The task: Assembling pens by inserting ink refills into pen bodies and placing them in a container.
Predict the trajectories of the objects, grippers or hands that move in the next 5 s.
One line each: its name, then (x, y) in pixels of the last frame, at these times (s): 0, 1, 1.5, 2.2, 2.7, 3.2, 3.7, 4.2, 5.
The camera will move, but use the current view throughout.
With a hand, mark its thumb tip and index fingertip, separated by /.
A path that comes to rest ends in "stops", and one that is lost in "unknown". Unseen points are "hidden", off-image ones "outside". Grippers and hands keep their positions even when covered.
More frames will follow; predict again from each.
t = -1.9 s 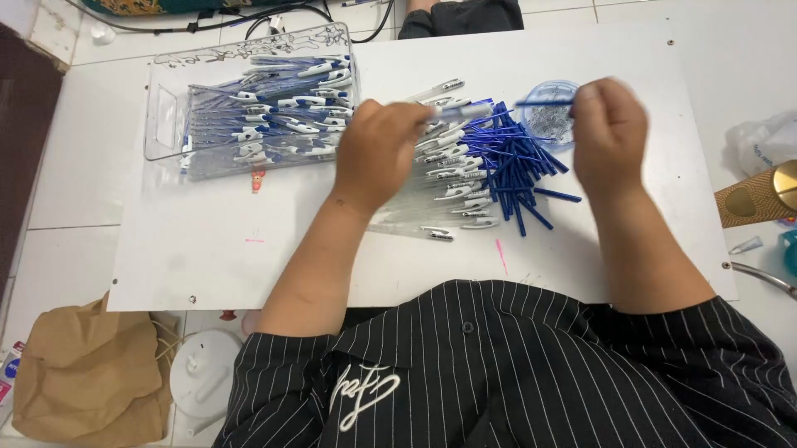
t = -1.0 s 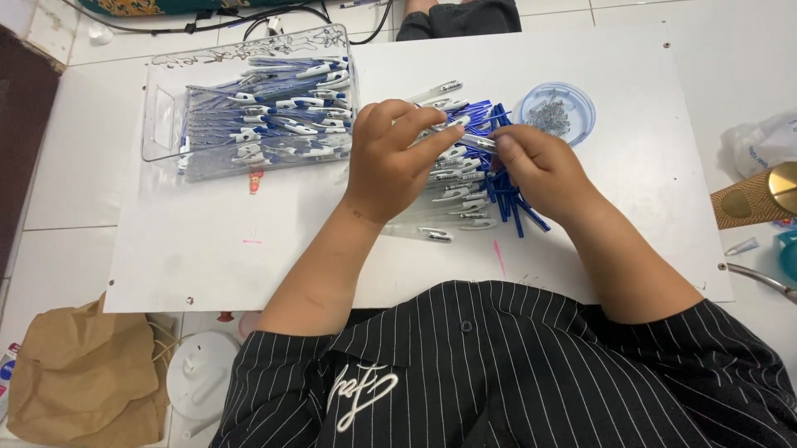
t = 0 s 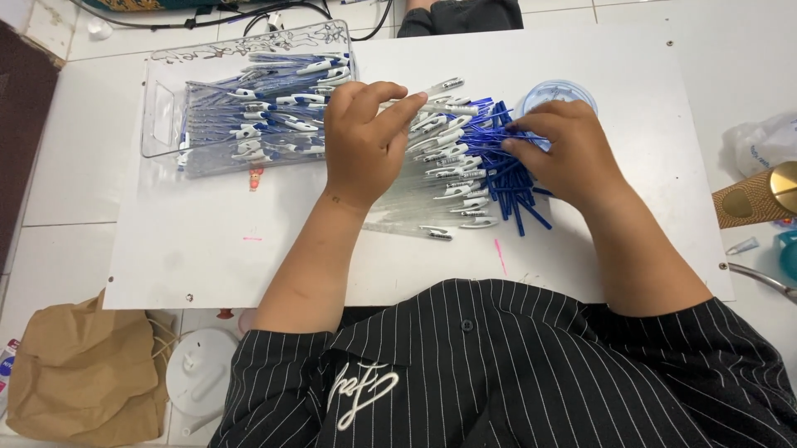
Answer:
clear pen body with white clip: hidden hidden hidden hidden (326, 90) (448, 177) (468, 131) (461, 126) (458, 129)
left hand: (401, 112)/(426, 99) (403, 125)/(382, 95) (348, 98)/(317, 151) (344, 93)/(310, 151) (356, 82)/(333, 110) (488, 182)/(448, 170) (440, 143)/(444, 132) (430, 137)/(441, 128) (433, 133)/(435, 124)
right hand: (509, 144)/(511, 127) (569, 110)/(568, 102) (564, 98)/(572, 114) (567, 95)/(581, 124) (546, 104)/(554, 112) (472, 177)/(466, 173) (537, 122)/(527, 122) (548, 108)/(533, 127) (524, 123)/(514, 119)

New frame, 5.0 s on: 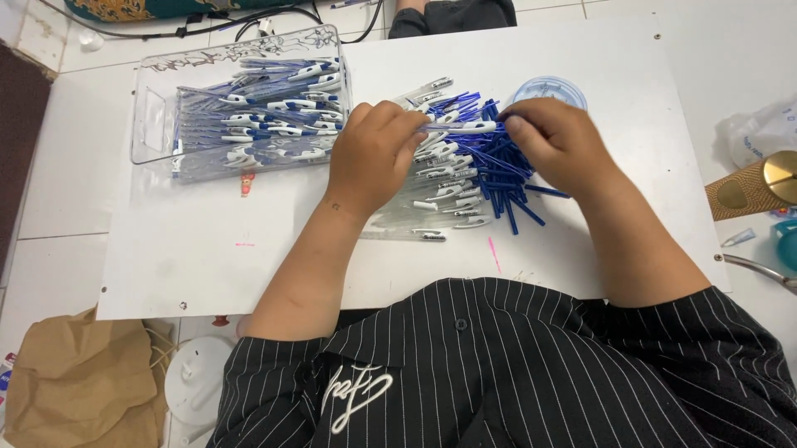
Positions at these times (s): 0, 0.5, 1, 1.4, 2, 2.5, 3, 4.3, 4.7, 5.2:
clear pen body with white clip: (446, 127) (416, 104) (415, 104) (447, 132) (442, 140) (414, 149) hidden hidden hidden hidden
clear pen body with white clip: hidden hidden hidden hidden hidden hidden hidden (421, 170) (451, 147) (454, 140)
thin blue ink refill: hidden (515, 94) (496, 126) hidden hidden hidden hidden hidden hidden hidden
left hand: (421, 132)/(423, 122) (389, 113)/(395, 103) (392, 113)/(394, 105) (425, 128)/(435, 121) (426, 128)/(445, 128) (402, 156)/(406, 146) (402, 138)/(376, 103) (474, 172)/(469, 142) (466, 162)/(460, 120) (438, 144)/(439, 140)
right hand: (512, 119)/(502, 115) (568, 97)/(557, 96) (533, 127)/(525, 116) (505, 118)/(482, 119) (486, 133)/(474, 143) (540, 92)/(549, 97) (539, 98)/(548, 99) (460, 181)/(458, 173) (504, 140)/(499, 134) (518, 125)/(503, 147)

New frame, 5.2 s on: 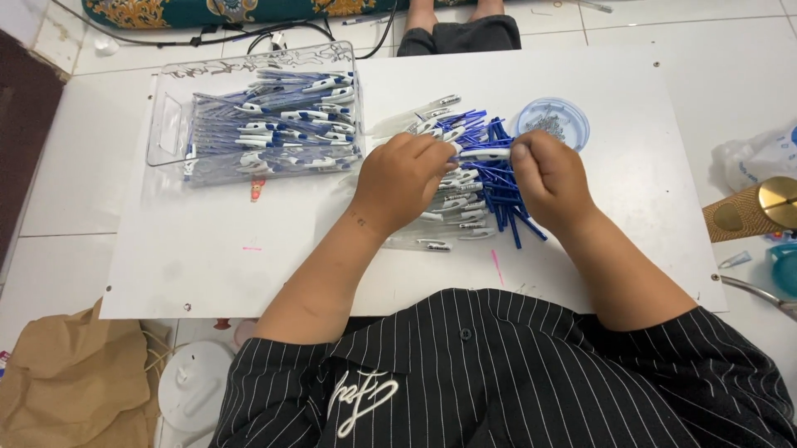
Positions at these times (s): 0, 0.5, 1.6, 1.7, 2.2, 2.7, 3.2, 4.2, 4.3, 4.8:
clear pen body with white clip: (463, 154) (420, 124) (442, 155) (444, 149) (433, 133) (441, 138) (469, 161) hidden hidden hidden
left hand: (448, 158)/(449, 154) (415, 136)/(414, 127) (434, 146)/(451, 150) (425, 140)/(438, 141) (416, 140)/(428, 127) (426, 145)/(431, 137) (463, 169)/(461, 164) (383, 110)/(360, 96) (345, 100)/(319, 147) (343, 106)/(320, 158)
right hand: (525, 142)/(510, 162) (580, 104)/(569, 110) (486, 168)/(482, 163) (499, 158)/(499, 153) (502, 155)/(497, 143) (506, 154)/(500, 146) (475, 168)/(478, 164) (564, 114)/(571, 112) (567, 113)/(575, 120) (550, 116)/(564, 129)

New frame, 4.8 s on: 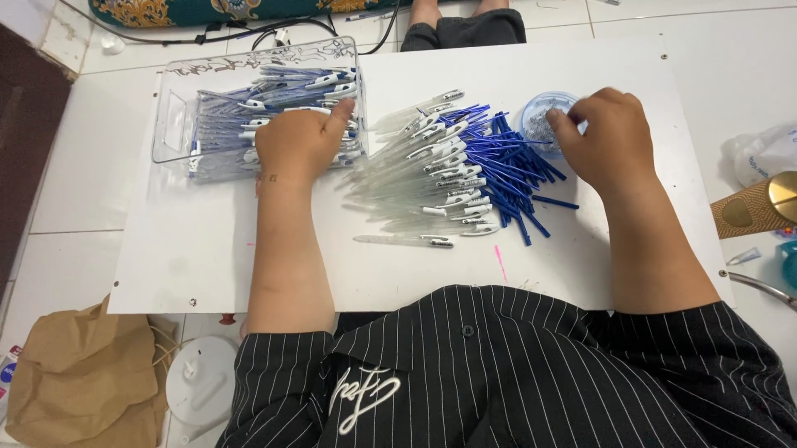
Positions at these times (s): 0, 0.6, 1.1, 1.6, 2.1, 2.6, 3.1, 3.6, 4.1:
clear pen body with white clip: hidden (451, 170) (467, 152) (446, 132) (415, 113) (446, 133) (475, 137) (462, 125) (468, 154)
blue ink refill with dark blue sleeve: hidden hidden (525, 139) (535, 110) (561, 88) (514, 126) (528, 133) (522, 142) hidden
left hand: (348, 101)/(324, 153) (472, 174)/(482, 123) (452, 155)/(461, 143) (426, 139)/(437, 126) (405, 127)/(409, 115) (445, 144)/(438, 139) (468, 140)/(463, 138) (464, 130)/(456, 127) (461, 142)/(476, 139)
right hand: (557, 113)/(571, 126) (483, 176)/(478, 170) (533, 134)/(523, 146) (587, 90)/(581, 101) (637, 71)/(621, 82) (566, 102)/(561, 108) (581, 104)/(579, 110) (553, 140)/(548, 129) (530, 121)/(505, 137)

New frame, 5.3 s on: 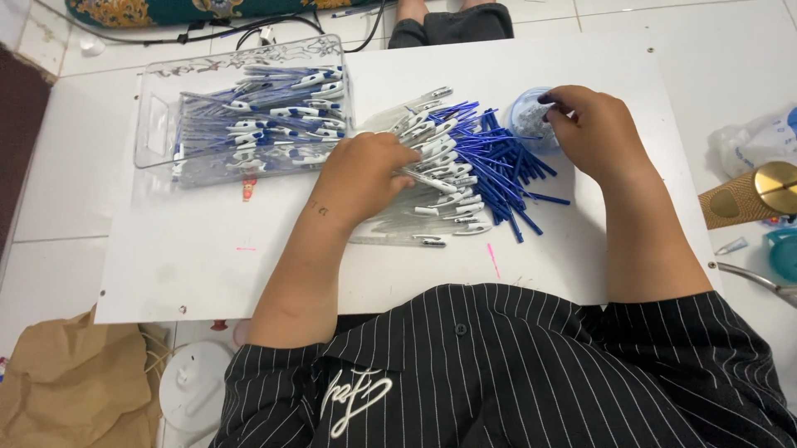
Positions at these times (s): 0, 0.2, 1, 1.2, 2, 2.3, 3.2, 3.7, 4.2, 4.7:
clear pen body with white clip: hidden hidden hidden hidden hidden (295, 94) (445, 158) (446, 144) (399, 128) (420, 125)
blue ink refill with dark blue sleeve: hidden hidden hidden hidden hidden hidden (505, 136) (508, 132) (538, 91) (510, 112)
left hand: (407, 180)/(417, 159) (406, 188)/(403, 173) (323, 91)/(315, 89) (296, 119)/(289, 112) (326, 126)/(321, 117) (285, 94)/(292, 86) (432, 175)/(443, 154) (431, 153)/(442, 140) (389, 143)/(395, 129) (433, 138)/(428, 131)
right hand: (555, 117)/(546, 100) (558, 120)/(553, 106) (572, 110)/(564, 101) (554, 124)/(551, 112) (524, 114)/(523, 111) (520, 121)/(515, 113) (506, 141)/(503, 133) (537, 119)/(523, 136) (618, 74)/(600, 83) (576, 91)/(562, 110)

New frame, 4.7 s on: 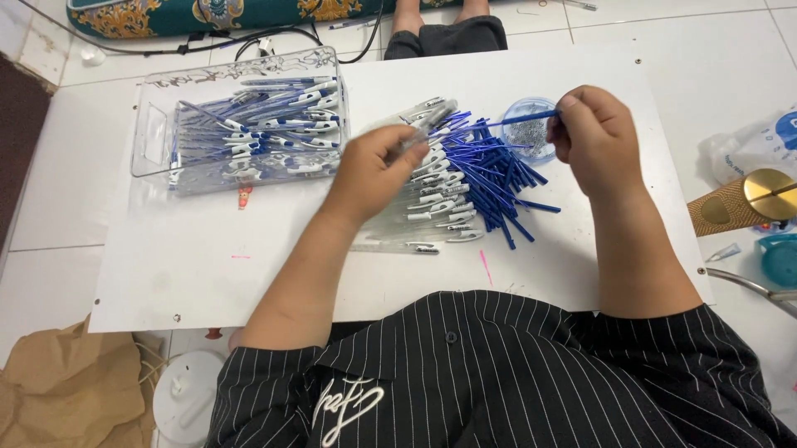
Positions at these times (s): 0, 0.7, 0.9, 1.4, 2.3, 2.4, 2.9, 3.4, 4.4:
clear pen body with white clip: (416, 134) (439, 148) (431, 142) (450, 158) (447, 159) (447, 156) (401, 155) hidden hidden
blue ink refill with dark blue sleeve: (504, 122) (504, 146) hidden hidden hidden hidden hidden hidden hidden
left hand: (428, 147)/(424, 140) (432, 156)/(440, 141) (425, 154)/(431, 130) (450, 153)/(470, 151) (444, 143)/(458, 149) (440, 142)/(452, 142) (393, 168)/(400, 153) (316, 99)/(311, 133) (345, 115)/(312, 158)
right hand: (568, 102)/(554, 120) (540, 155)/(535, 141) (531, 169)/(527, 153) (495, 136)/(465, 165) (487, 145)/(469, 174) (487, 146)/(473, 170) (551, 91)/(539, 125) (561, 82)/(551, 125) (548, 90)/(544, 147)

